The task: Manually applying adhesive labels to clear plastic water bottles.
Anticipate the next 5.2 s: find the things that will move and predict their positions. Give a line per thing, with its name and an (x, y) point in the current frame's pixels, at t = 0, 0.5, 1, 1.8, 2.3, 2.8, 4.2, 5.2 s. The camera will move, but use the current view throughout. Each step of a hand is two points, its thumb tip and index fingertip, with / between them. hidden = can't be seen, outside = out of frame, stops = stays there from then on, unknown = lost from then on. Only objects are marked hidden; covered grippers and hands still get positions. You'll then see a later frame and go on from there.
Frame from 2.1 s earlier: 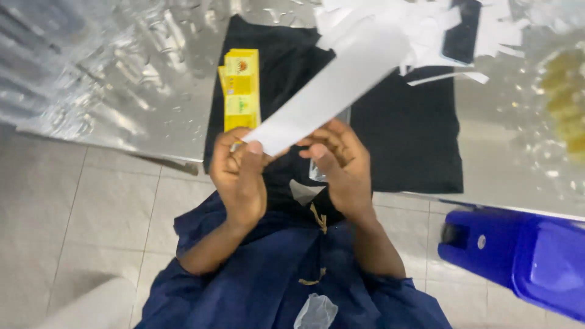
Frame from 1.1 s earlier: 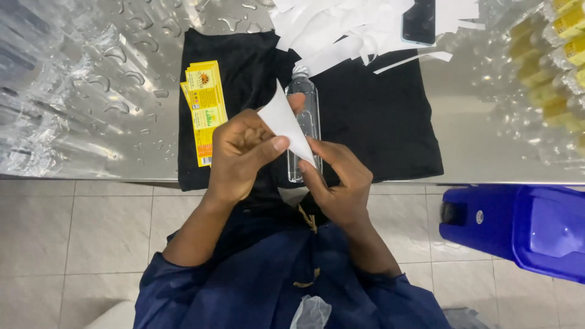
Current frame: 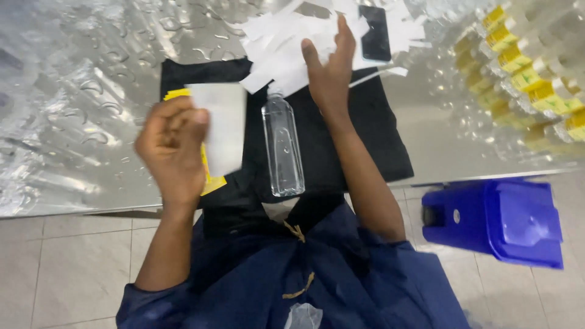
clear plastic water bottle: (282, 143) (282, 143) (282, 143) (282, 143) (282, 143) (282, 143) (298, 130) (343, 216)
yellow Sunstar adhesive label: (220, 126) (276, 115) (315, 108) (302, 81) (288, 168) (289, 178) (282, 164) (301, 213)
left hand: (200, 110)/(186, 103) (276, 122)/(271, 94) (252, 41)/(262, 45) (299, 94)/(296, 88) (273, 177)/(259, 164) (274, 186)/(264, 172) (276, 215)/(266, 202) (229, 203)/(303, 178)
right hand: (316, 47)/(331, 30) (299, 113)/(294, 105) (370, 116)/(364, 108) (380, 145)/(400, 110) (325, 167)/(325, 162) (321, 176)/(322, 172) (290, 114)/(319, 98) (361, 253)/(402, 214)

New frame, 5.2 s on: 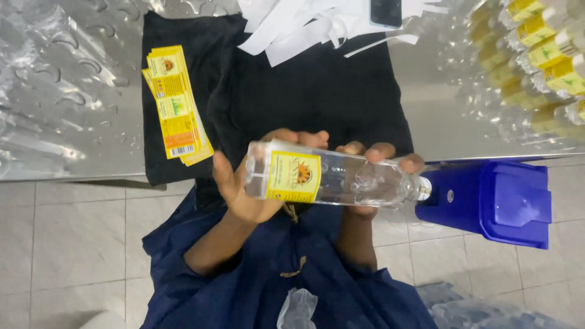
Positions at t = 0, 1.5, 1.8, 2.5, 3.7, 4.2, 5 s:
clear plastic water bottle: hidden hidden hidden (296, 64) (294, 98) stops
yellow Sunstar adhesive label: hidden hidden hidden hidden (257, 96) (267, 104) (249, 116)

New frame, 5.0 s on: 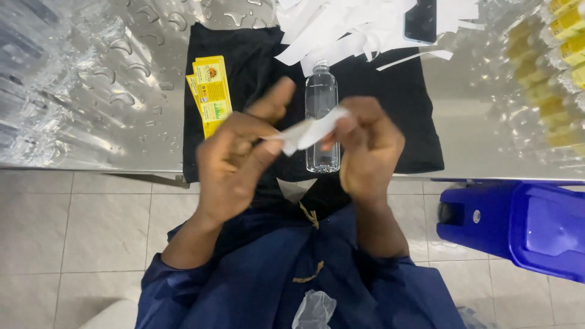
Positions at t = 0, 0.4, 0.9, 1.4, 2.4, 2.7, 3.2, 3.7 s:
yellow Sunstar adhesive label: (288, 139) (231, 90) (292, 84) (328, 93) (317, 93) (323, 144) (332, 145) (327, 150)
left hand: (276, 139)/(271, 133) (186, 74)/(176, 62) (294, 97)/(274, 60) (298, 51)/(305, 54) (320, 114)/(314, 99) (324, 153)/(304, 130) (319, 151)/(306, 135) (315, 153)/(305, 141)
right hand: (344, 112)/(339, 118) (359, 6)/outside (305, 76)/(301, 69) (367, 93)/(363, 82) (391, 159)/(422, 115) (373, 159)/(376, 143) (365, 147)/(365, 152) (358, 151)/(360, 157)

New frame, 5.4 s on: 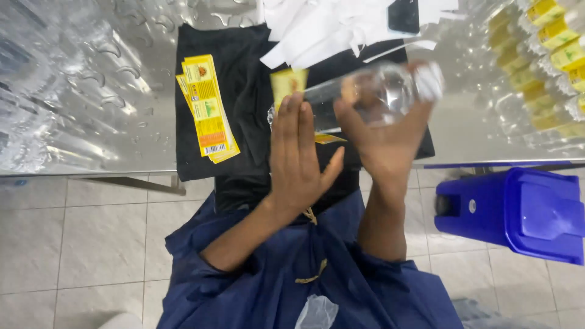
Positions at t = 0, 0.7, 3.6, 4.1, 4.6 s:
clear plastic water bottle: (356, 99) (334, 158) hidden hidden hidden
yellow Sunstar adhesive label: (297, 105) (302, 148) hidden hidden hidden
yellow Sunstar adhesive label: hidden hidden (204, 81) (206, 81) (233, 58)
left hand: (339, 142)/(305, 103) (248, 144)/(295, 128) unknown
right hand: (389, 78)/(395, 71) (358, 190)/(418, 155) (293, 70)/(328, 43) (204, 117)/(226, 83) (246, 91)/(247, 68)

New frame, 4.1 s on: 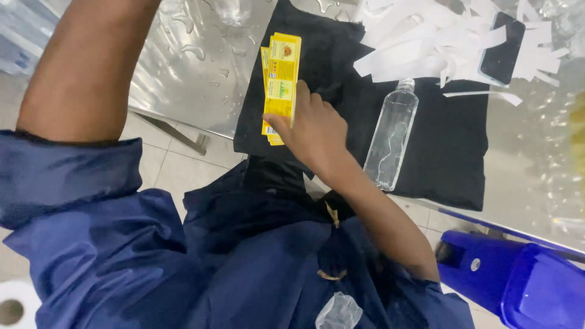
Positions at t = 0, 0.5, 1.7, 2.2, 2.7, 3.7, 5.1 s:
yellow Sunstar adhesive label: (282, 84) (316, 72) (364, 125) (407, 151) (353, 83) (421, 92) (455, 158)
white backing paper strip: hidden hidden hidden hidden (389, 95) (369, 167) hidden
right hand: (267, 118)/(297, 91) (316, 106)/(324, 84) (363, 171)/(360, 169) (405, 168)/(420, 143) (470, 45)/(468, 41) (452, 99)/(453, 87) (444, 225)/(490, 196)

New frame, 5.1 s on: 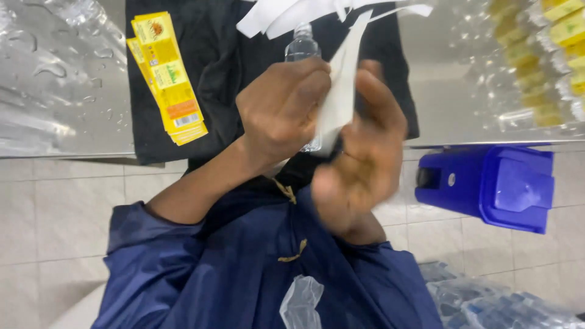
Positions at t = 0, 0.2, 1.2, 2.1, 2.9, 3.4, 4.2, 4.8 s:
clear plastic water bottle: (303, 78) (303, 78) (303, 78) (303, 78) (303, 78) (303, 78) (366, 86) (338, 171)
yellow Sunstar adhesive label: (340, 87) (301, 72) (308, 129) (311, 120) (308, 119) (284, 124) (282, 102) (290, 162)
left hand: (322, 84)/(322, 81) (303, 98)/(297, 86) (294, 134)/(284, 124) (299, 133)/(292, 123) (295, 135)/(290, 131) (274, 139)/(270, 132) (352, 159)/(313, 105) (205, 148)/(286, 119)
right hand: (336, 168)/(367, 120) (354, 166)/(435, 109) (346, 127)/(357, 115) (317, 116)/(318, 116) (322, 92)/(316, 98) (302, 54)/(318, 39) (347, 87)/(388, 57) (357, 210)/(413, 179)

